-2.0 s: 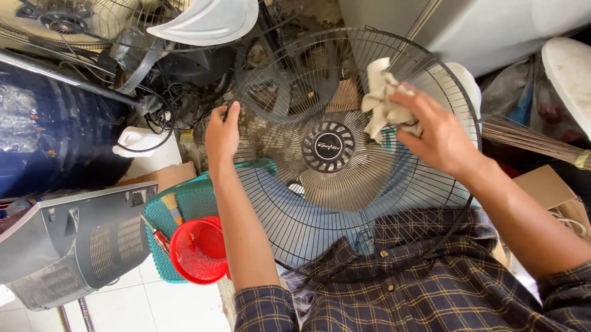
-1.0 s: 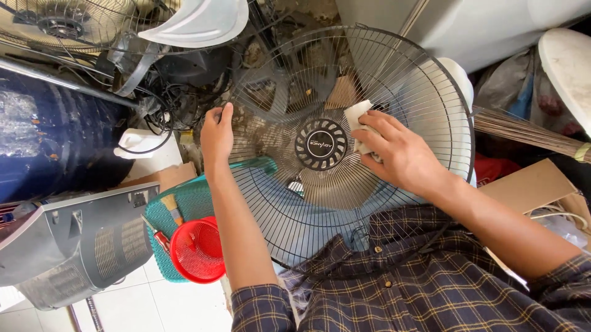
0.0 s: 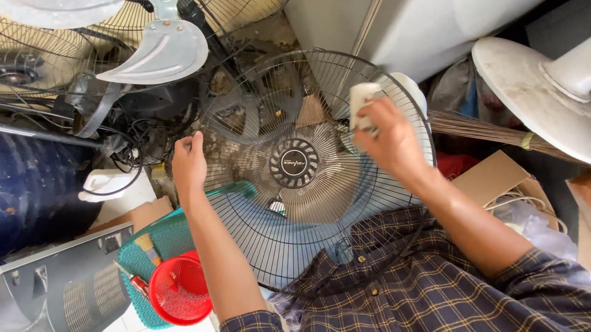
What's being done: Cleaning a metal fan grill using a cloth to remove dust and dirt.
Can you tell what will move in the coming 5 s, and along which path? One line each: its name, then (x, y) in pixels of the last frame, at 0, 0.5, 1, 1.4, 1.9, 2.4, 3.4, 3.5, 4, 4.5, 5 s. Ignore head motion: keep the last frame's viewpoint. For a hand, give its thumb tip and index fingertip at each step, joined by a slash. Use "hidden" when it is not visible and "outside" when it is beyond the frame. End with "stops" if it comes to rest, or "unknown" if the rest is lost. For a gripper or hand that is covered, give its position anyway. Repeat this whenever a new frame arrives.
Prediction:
off-white cloth: (363, 109) (401, 108) (310, 161) (383, 89) (365, 105) (316, 161) (332, 129) (287, 167) (282, 145) (273, 143) (271, 118)
right hand: (360, 127)/(359, 115) (390, 121)/(392, 104) (312, 201)/(301, 183) (378, 103)/(388, 89) (374, 121)/(374, 103) (331, 170)/(317, 163) (346, 154)/(336, 143) (307, 190)/(302, 182) (308, 158)/(291, 149) (293, 147)/(287, 149) (294, 121)/(286, 124)

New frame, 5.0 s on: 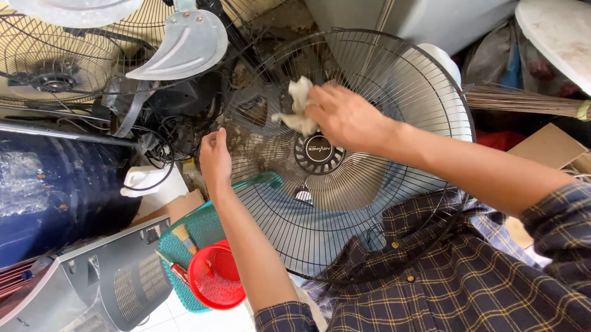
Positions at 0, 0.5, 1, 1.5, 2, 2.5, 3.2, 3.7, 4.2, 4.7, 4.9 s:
black wire fan grill: (319, 148) (318, 149) (320, 148) (320, 149) (324, 150) (325, 151) (331, 152) (333, 144) stops
off-white cloth: (298, 107) (310, 128) (357, 86) (322, 230) (309, 236) (308, 264) (307, 176) (283, 285) (262, 277) (286, 171) (275, 187)
left hand: (220, 128)/(217, 134) (220, 127)/(217, 133) (221, 129)/(217, 136) (221, 129)/(218, 135) (222, 132)/(219, 136) (223, 134)/(221, 138) (213, 149)/(215, 147) (218, 179)/(222, 171) (220, 193)/(222, 182) stops
right hand: (322, 109)/(313, 112) (328, 129)/(325, 131) (363, 97)/(366, 70) (335, 231)/(328, 228) (324, 231)/(315, 230) (317, 258)/(314, 259) (319, 174)/(315, 176) (290, 275)/(289, 274) (275, 277)/(273, 285) (299, 168)/(297, 164) (283, 183)/(284, 181)

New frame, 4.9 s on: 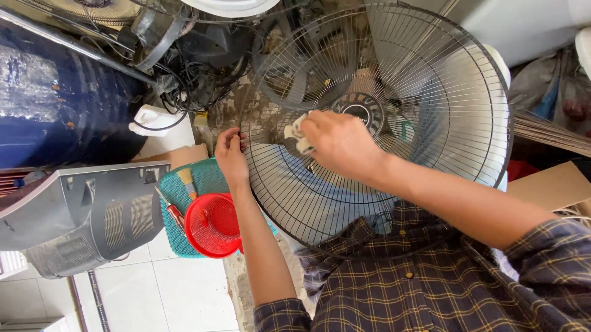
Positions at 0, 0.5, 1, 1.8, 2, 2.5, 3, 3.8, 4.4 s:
off-white cloth: (299, 135) (330, 108) (325, 107) (363, 108) (382, 48) (366, 33) (353, 24) (322, 29) (461, 49)
right hand: (308, 133)/(309, 131) (337, 117)/(338, 109) (329, 116)/(329, 107) (378, 117)/(361, 96) (405, 47)/(392, 33) (377, 30)/(387, 20) (372, 26)/(371, 11) (332, 29)/(337, 13) (459, 50)/(471, 32)

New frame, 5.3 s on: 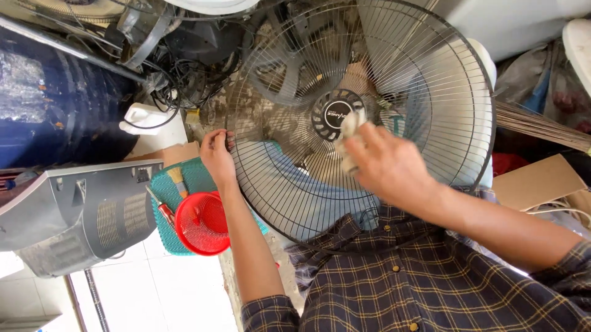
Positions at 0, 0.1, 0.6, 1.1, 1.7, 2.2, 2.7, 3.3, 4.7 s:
off-white cloth: (351, 136) (329, 203) (311, 238) (281, 229) (272, 202) (307, 108) (265, 157) (236, 182) (369, 38)
right hand: (360, 153)/(354, 145) (339, 215)/(330, 209) (319, 248)/(316, 248) (284, 248)/(286, 241) (280, 222)/(283, 219) (315, 119)/(315, 113) (283, 173)/(281, 170) (245, 203)/(247, 200) (369, 40)/(369, 19)

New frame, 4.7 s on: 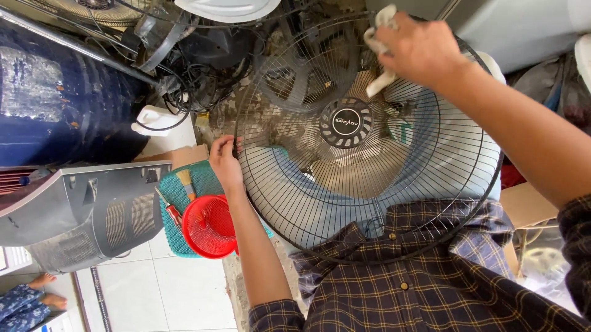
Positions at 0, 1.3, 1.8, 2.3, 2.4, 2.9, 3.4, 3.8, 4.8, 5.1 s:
black wire fan grill: (346, 123) (344, 122) (348, 125) (354, 125) (354, 123) (336, 121) (332, 127) (347, 69) (344, 35) (355, 36)
off-white cloth: (381, 48) (355, 35) (434, 145) (420, 194) (446, 201) (499, 146) (467, 113) (413, 87) (394, 132) (400, 131)
left hand: (229, 143)/(234, 138) (228, 145)/(233, 141) (251, 169)/(243, 158) (369, 257)/(360, 212) (357, 267)/(353, 225) (345, 254)/(340, 229) (300, 200)/(304, 183) (253, 106)/(265, 90) (294, 73)/(291, 60) (328, 50)/(314, 43)
right hand: (382, 49)/(382, 29) (351, 40)/(356, 21) (438, 169)/(433, 156) (415, 232)/(396, 218) (445, 239)/(429, 223) (506, 151)/(499, 137) (451, 120)/(460, 108) (419, 61)/(410, 77) (314, 145)/(330, 122) (321, 135)/(333, 116)

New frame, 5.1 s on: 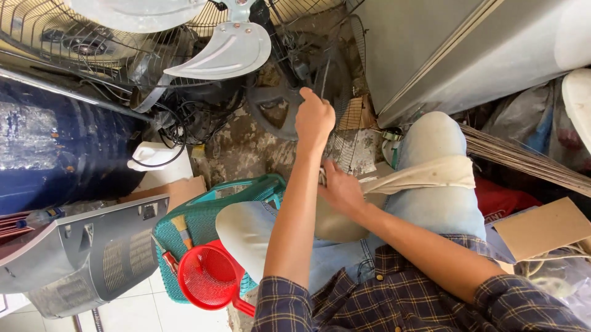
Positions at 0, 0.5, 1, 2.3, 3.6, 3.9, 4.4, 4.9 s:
black wire fan grill: (340, 97) (366, 90) (357, 53) (355, 51) (354, 68) stops
off-white cloth: (392, 178) (377, 114) (369, 50) (390, 69) (324, 115) (298, 130) (265, 200) (221, 220)
left hand: (317, 101)/(304, 93) (341, 109)/(331, 108) (322, 150)/(316, 149) (327, 150)/(319, 152) (185, 223)/(187, 215) (149, 264)/(147, 255) (252, 201)/(257, 189) (208, 250)/(217, 216)
right hand: (314, 184)/(326, 163) (369, 115)/(373, 112) (362, 48)/(361, 39) (372, 60)/(368, 46) (312, 105)/(317, 107) (283, 116)/(292, 108) (279, 219)/(269, 201) (231, 224)/(228, 224)

